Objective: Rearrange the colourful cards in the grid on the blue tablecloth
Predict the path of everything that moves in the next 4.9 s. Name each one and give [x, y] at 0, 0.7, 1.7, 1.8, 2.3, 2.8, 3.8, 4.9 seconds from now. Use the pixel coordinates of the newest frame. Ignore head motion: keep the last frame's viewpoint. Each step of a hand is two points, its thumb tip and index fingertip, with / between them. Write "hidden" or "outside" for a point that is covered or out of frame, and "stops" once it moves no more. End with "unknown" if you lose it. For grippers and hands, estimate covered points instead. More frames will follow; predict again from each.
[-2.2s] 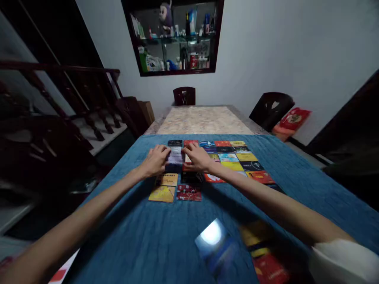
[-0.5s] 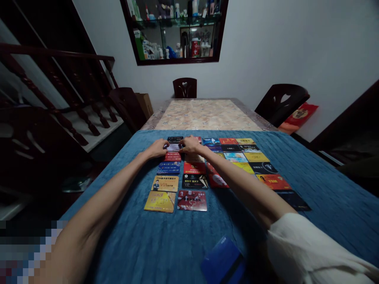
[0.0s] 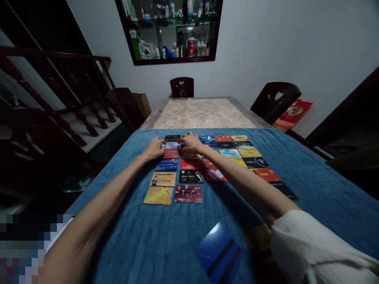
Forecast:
bright blue card: [216, 248] [216, 248] [213, 249] [213, 248] [211, 246] [212, 229] [209, 219] [210, 218]
left hand: [164, 147]/[166, 145] [184, 170]/[185, 172] [220, 277]/[219, 253] [219, 277]/[219, 253] [216, 271]/[215, 263] [205, 246]/[218, 248] [199, 223]/[207, 214] [198, 236]/[208, 209]
right hand: [180, 149]/[178, 144] [197, 173]/[196, 174] [232, 263]/[218, 239] [232, 261]/[218, 237] [230, 261]/[222, 243] [225, 228]/[213, 220] [220, 212]/[208, 205] [223, 224]/[210, 202]

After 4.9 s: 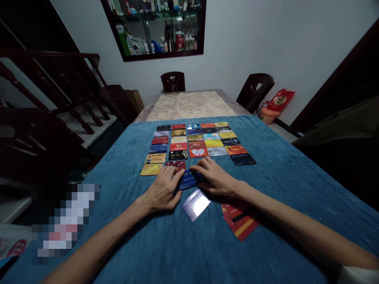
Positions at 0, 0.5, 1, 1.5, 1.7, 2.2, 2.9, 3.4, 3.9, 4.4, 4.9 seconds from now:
bright blue card: [189, 179] [187, 177] [181, 171] [163, 154] [159, 151] stops
left hand: [180, 190]/[187, 172] [179, 186]/[185, 171] [172, 180]/[177, 166] [154, 161]/[159, 153] [151, 157]/[156, 150] [151, 154]/[155, 148] [150, 153]/[155, 151] [149, 151]/[154, 148] [166, 159]/[167, 163] [186, 179]/[186, 184] [193, 203]/[192, 201]
right hand: [199, 183]/[189, 169] [200, 182]/[190, 169] [193, 177]/[186, 163] [173, 161]/[170, 149] [168, 157]/[166, 147] [165, 153]/[164, 147] [165, 151]/[165, 148] [165, 151]/[163, 146] [178, 154]/[177, 156] [197, 174]/[195, 174] [205, 198]/[195, 190]

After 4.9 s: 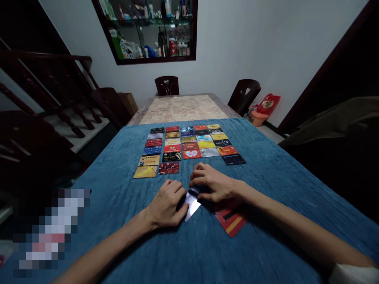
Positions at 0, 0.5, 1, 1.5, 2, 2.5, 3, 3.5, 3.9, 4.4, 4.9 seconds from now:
dark blue glossy card: [192, 205] [191, 207] [189, 203] [187, 192] [183, 187] [186, 181] [187, 181] [186, 182] [183, 183] [182, 179] [165, 161]
left hand: [186, 204]/[185, 202] [190, 221]/[186, 205] [185, 215]/[182, 209] [180, 196]/[182, 201] [175, 186]/[180, 187] [177, 189]/[183, 176] [178, 189]/[184, 174] [178, 190]/[183, 176] [177, 193]/[181, 175] [175, 188]/[179, 173] [157, 168]/[161, 156]
right hand: [198, 198]/[189, 191] [201, 205]/[190, 195] [199, 206]/[192, 196] [193, 190]/[191, 192] [192, 181]/[185, 180] [195, 175]/[188, 172] [195, 185]/[186, 172] [196, 187]/[186, 173] [194, 186]/[186, 172] [194, 183]/[185, 170] [176, 166]/[171, 153]

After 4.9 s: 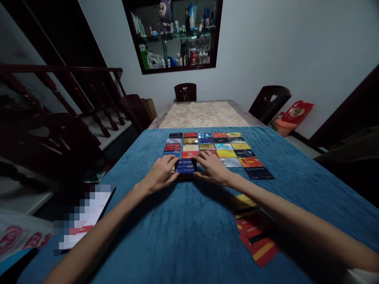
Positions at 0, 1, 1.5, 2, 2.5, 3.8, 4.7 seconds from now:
dark blue glossy card: [185, 166] [171, 155] [171, 155] [171, 155] hidden [173, 154] [173, 154]
red card with black stripe: [253, 233] [253, 233] [253, 233] [253, 233] [253, 233] [261, 224] [242, 199]
left hand: [176, 173]/[181, 161] [165, 158]/[168, 155] [164, 158]/[168, 155] [164, 158]/[168, 157] [177, 155]/[178, 158] [265, 246]/[258, 223] [241, 210]/[236, 197]
right hand: [195, 173]/[191, 159] [176, 159]/[178, 152] [177, 158]/[177, 154] [177, 159]/[178, 155] [191, 154]/[189, 155] [244, 193]/[241, 192] [251, 212]/[241, 194]

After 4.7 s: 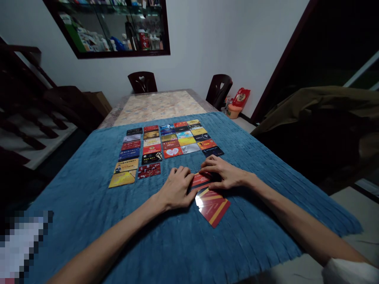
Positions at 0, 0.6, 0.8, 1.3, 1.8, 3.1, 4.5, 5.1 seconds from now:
red card with black stripe: [201, 180] [200, 180] [200, 179] [199, 173] [197, 168] [193, 163] [135, 146] [128, 144]
left hand: [199, 190]/[195, 180] [196, 188]/[193, 183] [196, 186]/[194, 184] [191, 175]/[194, 178] [187, 171]/[193, 165] [185, 171]/[188, 158] [131, 153]/[135, 143] [122, 151]/[127, 145]
right hand: [207, 189]/[199, 176] [207, 186]/[200, 178] [206, 184]/[200, 179] [205, 172]/[201, 173] [205, 166]/[197, 161] [202, 165]/[197, 156] [150, 149]/[144, 140] [140, 147]/[139, 142]

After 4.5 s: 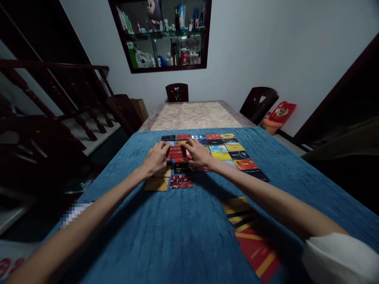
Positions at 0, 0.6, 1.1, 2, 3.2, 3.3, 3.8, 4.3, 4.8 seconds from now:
red card with black stripe: [175, 153] [166, 149] [165, 151] [164, 151] [170, 151] stops
left hand: [167, 158]/[172, 149] [158, 154]/[163, 149] [157, 155]/[162, 152] [156, 155]/[161, 152] [169, 154]/[170, 158] [175, 157]/[176, 161] [204, 181]/[206, 182] [224, 198]/[224, 201] [232, 211]/[228, 208]
right hand: [185, 157]/[181, 147] [174, 153]/[173, 148] [172, 154]/[173, 151] [175, 154]/[173, 153] [187, 152]/[186, 154] [190, 154]/[190, 156] [212, 170]/[211, 172] [238, 186]/[236, 188] [244, 200]/[241, 198]

